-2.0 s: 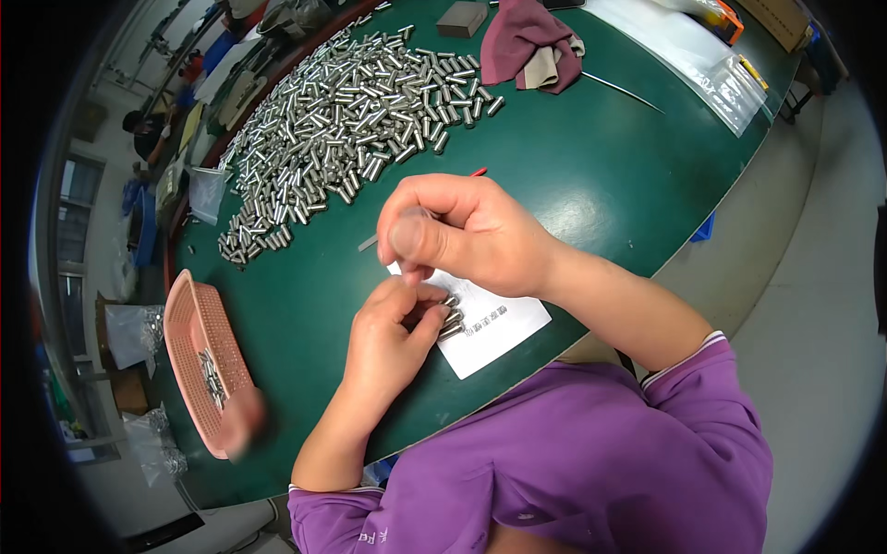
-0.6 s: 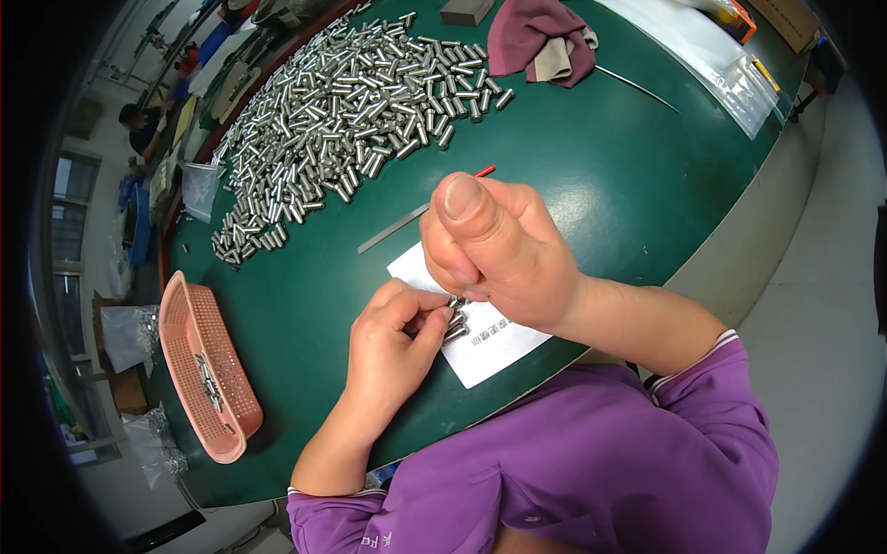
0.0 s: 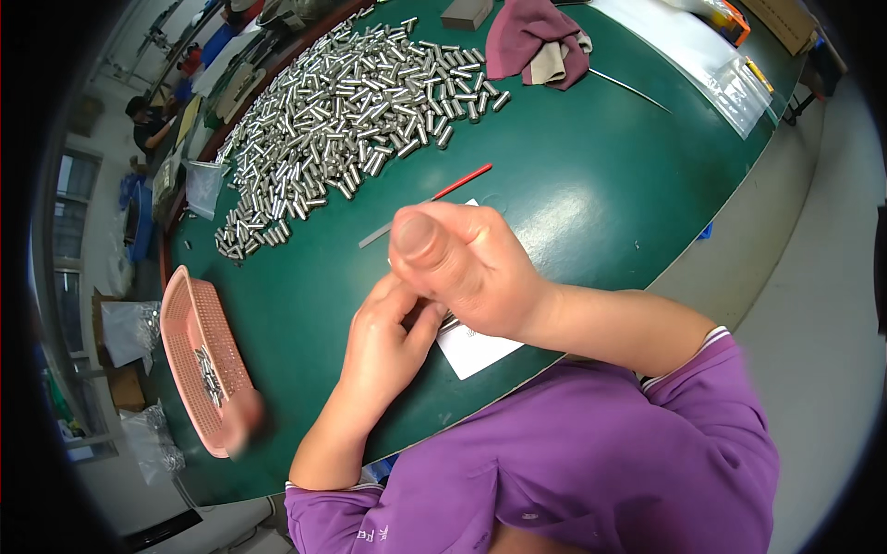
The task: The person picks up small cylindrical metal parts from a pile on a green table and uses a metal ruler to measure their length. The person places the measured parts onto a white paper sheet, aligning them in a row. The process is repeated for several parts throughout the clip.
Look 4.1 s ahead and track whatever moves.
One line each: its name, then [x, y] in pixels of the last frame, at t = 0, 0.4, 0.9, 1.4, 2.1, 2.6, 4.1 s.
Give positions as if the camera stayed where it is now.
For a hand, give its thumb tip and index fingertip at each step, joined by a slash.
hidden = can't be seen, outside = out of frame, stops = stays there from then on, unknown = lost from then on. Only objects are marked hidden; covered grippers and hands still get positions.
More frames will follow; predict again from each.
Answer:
steel ruler with cloth-wrapped end: hidden hidden hidden [481, 308] [504, 321] [524, 331] [511, 229]
left hand: [439, 307]/[437, 288] [444, 314]/[442, 289] [447, 316]/[442, 294] [445, 325]/[442, 293] [451, 323]/[448, 295] [448, 321]/[444, 291] [449, 292]/[442, 284]
right hand: [400, 225]/[420, 278] [447, 181]/[459, 274] [445, 194]/[460, 282] [484, 176]/[474, 267] [467, 226]/[463, 310] [505, 299]/[505, 320] [504, 129]/[498, 109]

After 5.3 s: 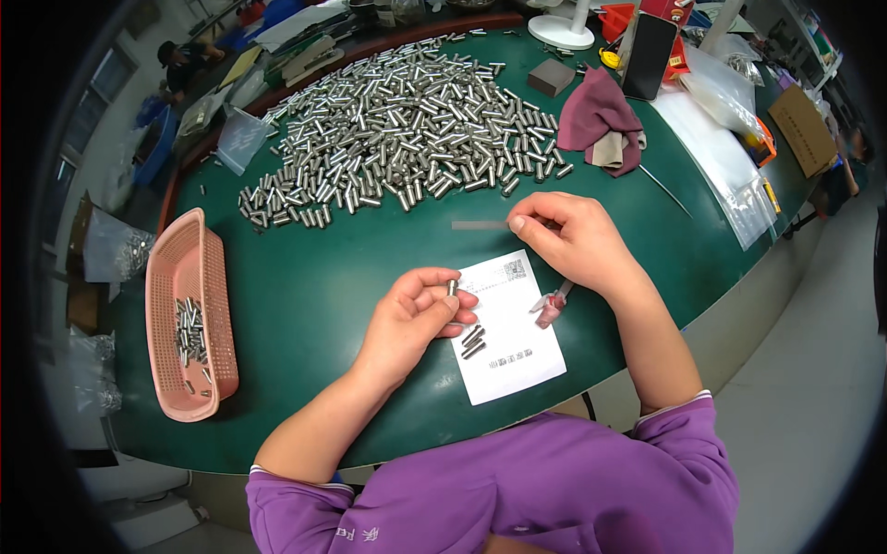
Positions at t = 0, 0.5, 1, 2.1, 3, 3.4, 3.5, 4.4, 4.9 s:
flat file with red handle: [510, 226] [509, 233] [507, 236] [509, 238] [508, 240] [510, 238] [511, 238] [490, 269] [488, 267]
left hand: [452, 294]/[456, 277] [448, 293]/[453, 276] [445, 291]/[454, 277] [460, 306]/[456, 283] [462, 308]/[452, 285] [442, 288]/[448, 274] [442, 286]/[450, 270] [440, 283]/[445, 283] [430, 276]/[437, 265]
right hand: [518, 224]/[520, 222] [516, 231]/[518, 232] [515, 234]/[517, 234] [517, 237]/[521, 234] [516, 239]/[517, 236] [515, 237]/[518, 237] [515, 237]/[518, 237] [481, 296]/[470, 267] [470, 292]/[471, 264]

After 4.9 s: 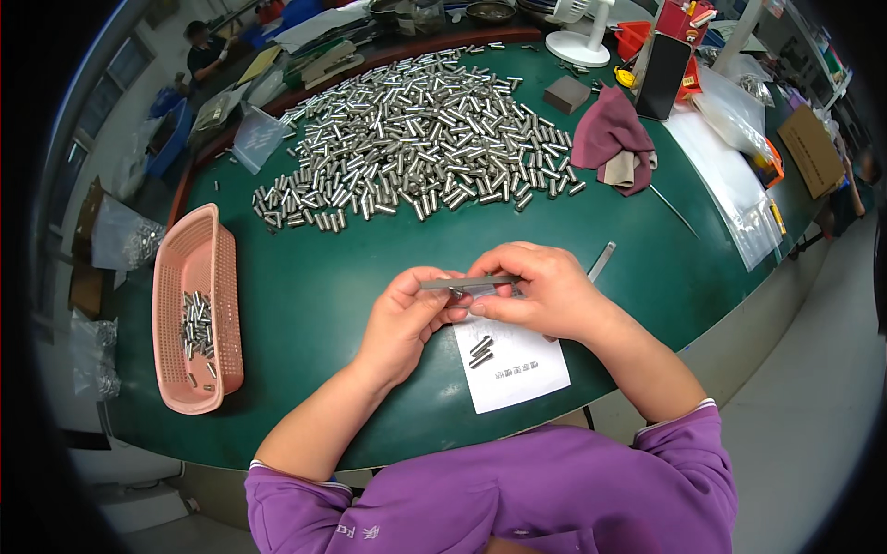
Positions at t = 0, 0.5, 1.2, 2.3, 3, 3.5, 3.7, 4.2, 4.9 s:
flat file with red handle: [499, 280] [515, 242] [513, 242] [504, 272] [492, 294] [478, 300] [516, 278] [503, 291] [509, 287]
small metal cylinder: [459, 296] [443, 272] [447, 273] [449, 275] [455, 289] [459, 293] [447, 287] [458, 292] [453, 292]
left hand: [441, 285]/[449, 275] [435, 278]/[444, 254] [441, 285]/[444, 252] [441, 285]/[444, 256] [443, 294]/[453, 275] [448, 296]/[459, 279] [437, 291]/[447, 273] stops
right hand: [480, 304]/[482, 276] [510, 243]/[514, 244] [510, 242]/[514, 244] [500, 270]/[505, 269] [485, 295]/[495, 291] [484, 295]/[492, 290] [513, 283]/[516, 277] [495, 293]/[501, 287] [497, 292]/[506, 287]

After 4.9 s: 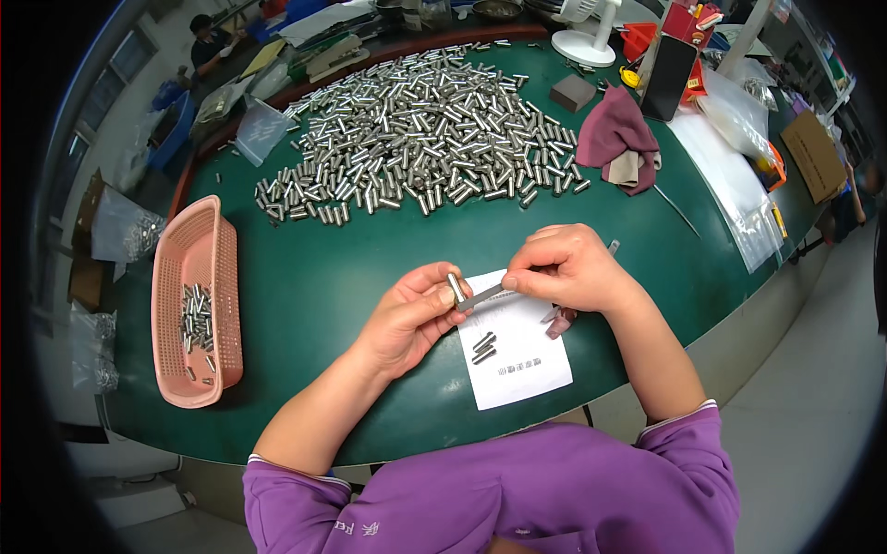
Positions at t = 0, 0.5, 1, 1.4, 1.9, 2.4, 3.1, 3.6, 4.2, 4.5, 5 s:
flat file with red handle: [513, 283] [511, 277] [513, 275] [503, 284] [497, 283] [495, 287] [512, 274] [524, 261] [521, 261] [514, 275] [511, 282]
right hand: [500, 288]/[510, 283] [507, 279]/[512, 274] [506, 279]/[512, 274] [499, 285]/[506, 279] [496, 282]/[503, 278] [497, 285]/[500, 278] [506, 278]/[511, 272] [521, 260]/[529, 258] [517, 261]/[522, 258] [507, 278]/[511, 274] [509, 283]/[513, 276]

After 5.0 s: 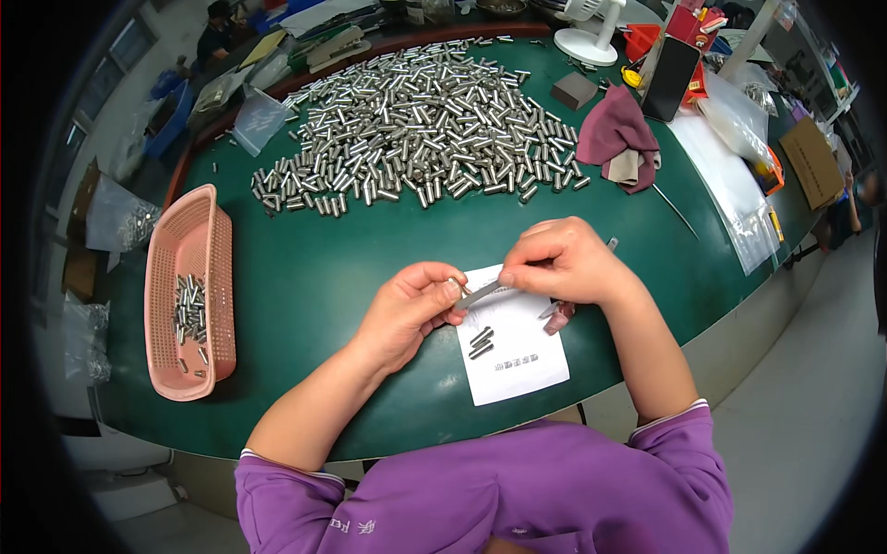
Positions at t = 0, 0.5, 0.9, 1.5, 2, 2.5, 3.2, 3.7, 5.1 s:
flat file with red handle: [510, 278] [517, 274] [506, 286] [537, 268] [508, 287] [502, 290] [517, 278] [489, 298] [509, 279]
left hand: [454, 283]/[459, 278] [454, 281]/[459, 283] [460, 284]/[465, 287] [456, 280]/[460, 289] [462, 285]/[467, 292] [461, 284]/[465, 292] [463, 281]/[460, 291] [463, 283]/[459, 292] [436, 258]/[435, 280]
right hand: [508, 280]/[512, 273] [513, 279]/[517, 272] [504, 288]/[508, 281] [533, 270]/[536, 265] [504, 289]/[514, 284] [507, 289]/[509, 283] [516, 278]/[523, 276] [503, 289]/[511, 283] [499, 286]/[493, 265]

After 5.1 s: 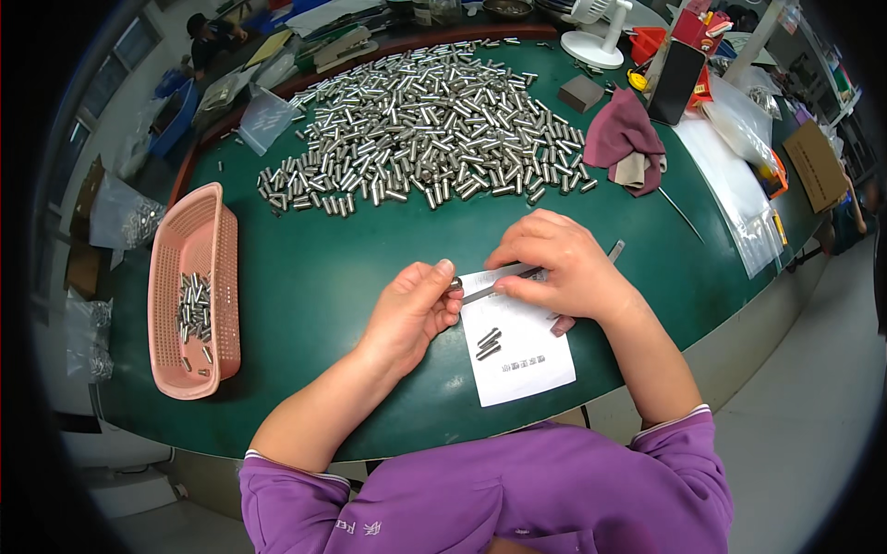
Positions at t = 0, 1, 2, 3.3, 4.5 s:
small metal cylinder: [455, 284] [484, 323] [488, 341] [489, 323] [484, 314]
small metal cylinder: [489, 336] [489, 336] [489, 336] [493, 328] [490, 318]
small metal cylinder: [490, 352] [490, 352] [490, 352] [494, 342] [495, 334]
left hand: [443, 258]/[442, 281] [468, 335]/[469, 321] [477, 369]/[488, 320] [478, 352]/[485, 273] [471, 339]/[477, 268]
right hand: [506, 287]/[500, 266] [507, 315]/[504, 311] [517, 330]/[514, 328] [519, 326]/[507, 311] [513, 314]/[503, 299]

